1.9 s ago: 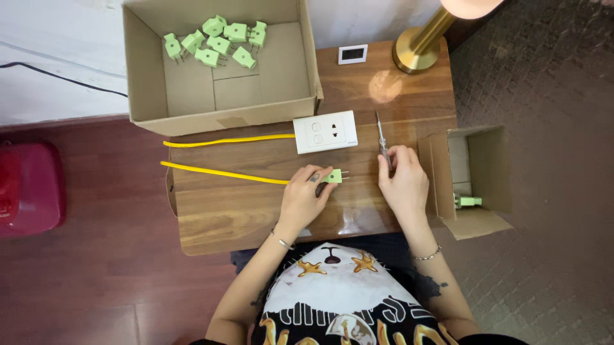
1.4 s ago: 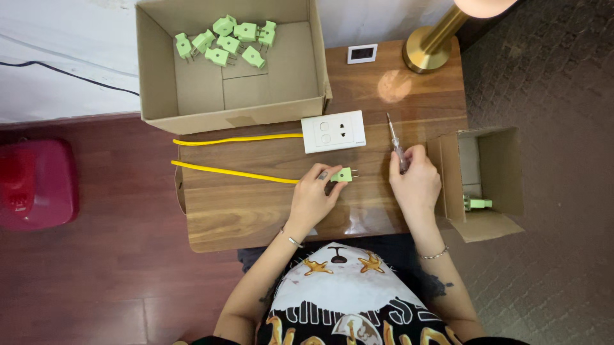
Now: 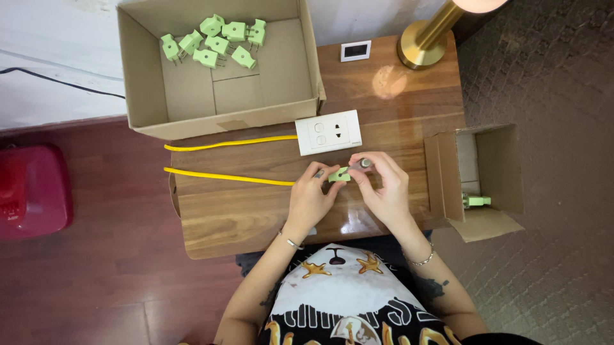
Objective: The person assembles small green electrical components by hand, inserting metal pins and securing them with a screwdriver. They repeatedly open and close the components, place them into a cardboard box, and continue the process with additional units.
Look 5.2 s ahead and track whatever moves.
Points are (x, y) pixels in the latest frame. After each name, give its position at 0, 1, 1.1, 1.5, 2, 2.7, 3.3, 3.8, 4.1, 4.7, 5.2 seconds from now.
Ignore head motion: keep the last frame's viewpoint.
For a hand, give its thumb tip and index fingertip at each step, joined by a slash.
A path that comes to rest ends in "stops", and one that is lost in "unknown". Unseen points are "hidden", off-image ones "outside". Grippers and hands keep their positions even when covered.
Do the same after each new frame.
clear-handled screwdriver: (360, 166) (351, 173) (347, 176) (341, 174) (351, 173) (349, 176) (348, 171) (351, 175) (349, 167) (349, 171) (353, 175)
right hand: (348, 168)/(351, 161) (343, 174)/(342, 175) (341, 177)/(341, 178) (339, 182)/(331, 166) (339, 177)/(340, 174) (338, 185)/(342, 169) (349, 175)/(334, 163) (344, 180)/(343, 171) (342, 183)/(340, 158) (351, 173)/(339, 170) (336, 183)/(345, 170)

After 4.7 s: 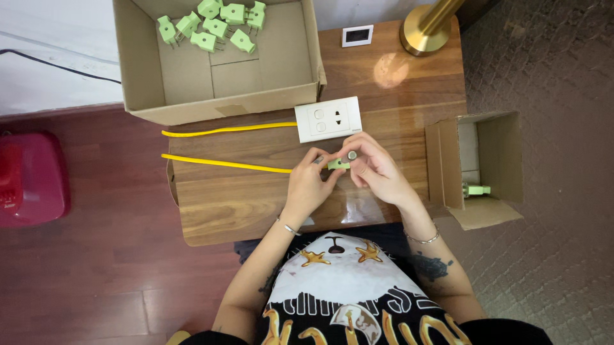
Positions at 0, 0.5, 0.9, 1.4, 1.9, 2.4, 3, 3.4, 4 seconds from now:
right hand: (352, 159)/(340, 156) (336, 169)/(346, 156) (354, 155)/(334, 147) (340, 166)/(346, 154) (343, 166)/(340, 141) (340, 169)/(340, 159) (334, 173)/(345, 156) (348, 160)/(339, 158) (334, 180)/(346, 162)

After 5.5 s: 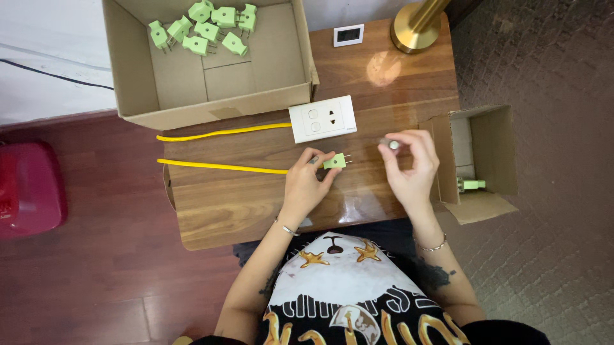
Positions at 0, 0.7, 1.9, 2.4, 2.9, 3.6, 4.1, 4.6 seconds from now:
clear-handled screwdriver: (390, 144) (384, 126) stops
left hand: (339, 171)/(334, 155) (338, 173)/(332, 156) (336, 181)/(334, 162) (320, 177)/(323, 169) (319, 179)/(321, 173) stops
right hand: (380, 145)/(387, 138) (382, 143)/(389, 138) (342, 176)/(340, 164) (342, 178)/(338, 164) (340, 177)/(337, 163) (340, 169)/(339, 152) (349, 156)/(344, 149) (350, 155)/(342, 149)

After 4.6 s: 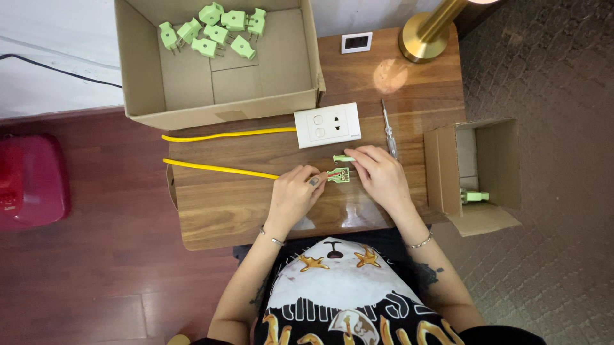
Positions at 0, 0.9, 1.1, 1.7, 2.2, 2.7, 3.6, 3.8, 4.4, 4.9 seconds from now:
right hand: (354, 161)/(346, 155) (350, 160)/(347, 156) (350, 159)/(346, 155) (353, 162)/(349, 160) (356, 168)/(353, 166) (354, 172)/(352, 171) (367, 167)/(364, 164) (363, 172)/(359, 169) (354, 182)/(352, 179) (363, 177)/(363, 175)

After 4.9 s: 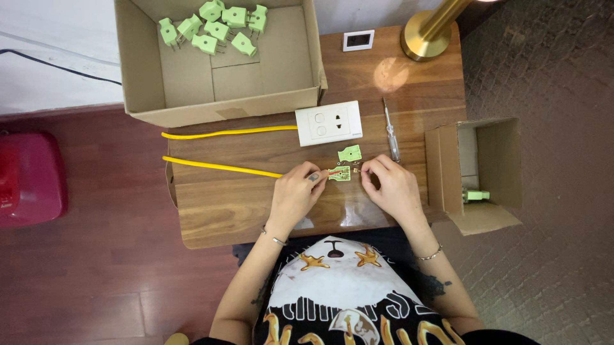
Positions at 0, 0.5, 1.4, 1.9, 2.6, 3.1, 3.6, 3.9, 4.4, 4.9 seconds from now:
left hand: (322, 180)/(324, 179) (321, 181)/(325, 178) (309, 175)/(315, 171) (319, 160)/(326, 157) (310, 156)/(314, 153) (336, 181)/(335, 168) stops
right hand: (364, 176)/(364, 174) (355, 178)/(351, 169) (347, 182)/(346, 169) (347, 183)/(345, 169) (347, 183)/(344, 169) (346, 183)/(344, 168) (364, 175)/(365, 170) (365, 172)/(365, 170) (363, 174)/(363, 173) (355, 179)/(354, 178)

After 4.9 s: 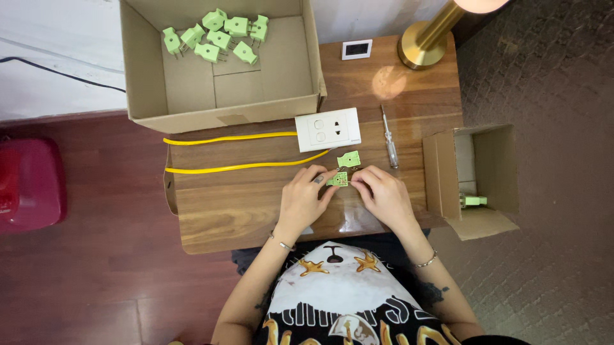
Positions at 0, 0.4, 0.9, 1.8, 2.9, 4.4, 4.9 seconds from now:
green plug cover: (348, 159) (348, 159) (348, 159) (348, 159) (348, 159) (363, 159) (361, 161)
right hand: (354, 184)/(353, 183) (353, 182)/(353, 182) (364, 173)/(364, 171) (354, 178)/(353, 176) (347, 182)/(346, 180) (365, 165)/(362, 157) (361, 169)/(363, 149)

